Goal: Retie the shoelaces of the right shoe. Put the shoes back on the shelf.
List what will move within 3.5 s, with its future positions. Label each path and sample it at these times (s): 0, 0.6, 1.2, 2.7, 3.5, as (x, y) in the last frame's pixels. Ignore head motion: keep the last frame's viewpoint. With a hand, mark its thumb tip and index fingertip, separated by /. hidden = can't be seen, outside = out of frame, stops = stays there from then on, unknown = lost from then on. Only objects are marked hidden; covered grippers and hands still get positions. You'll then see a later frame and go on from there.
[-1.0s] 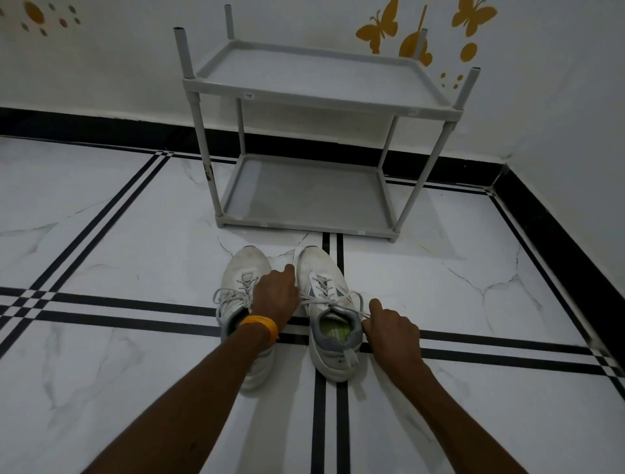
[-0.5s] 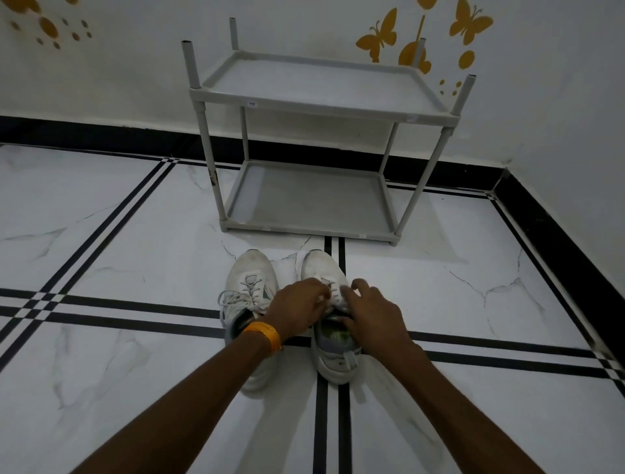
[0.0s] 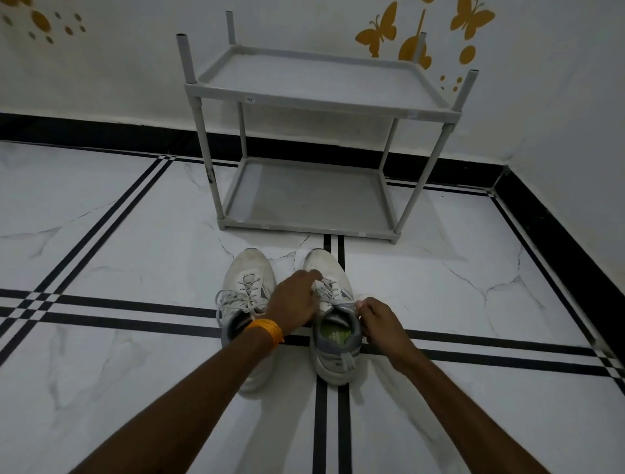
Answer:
white and grey sneaker: (332, 315) (327, 315) (327, 318) (371, 132) (369, 10)
white and grey sneaker: (246, 313) (246, 313) (246, 313) (296, 125) outside
left hand: (317, 291)/(320, 279) (325, 286)/(311, 311) (310, 295)/(303, 304) (275, 115)/(279, 103) outside
right hand: (359, 301)/(358, 320) (343, 299)/(340, 313) (353, 308)/(361, 322) (409, 137)/(397, 118) (399, 13)/(393, 5)

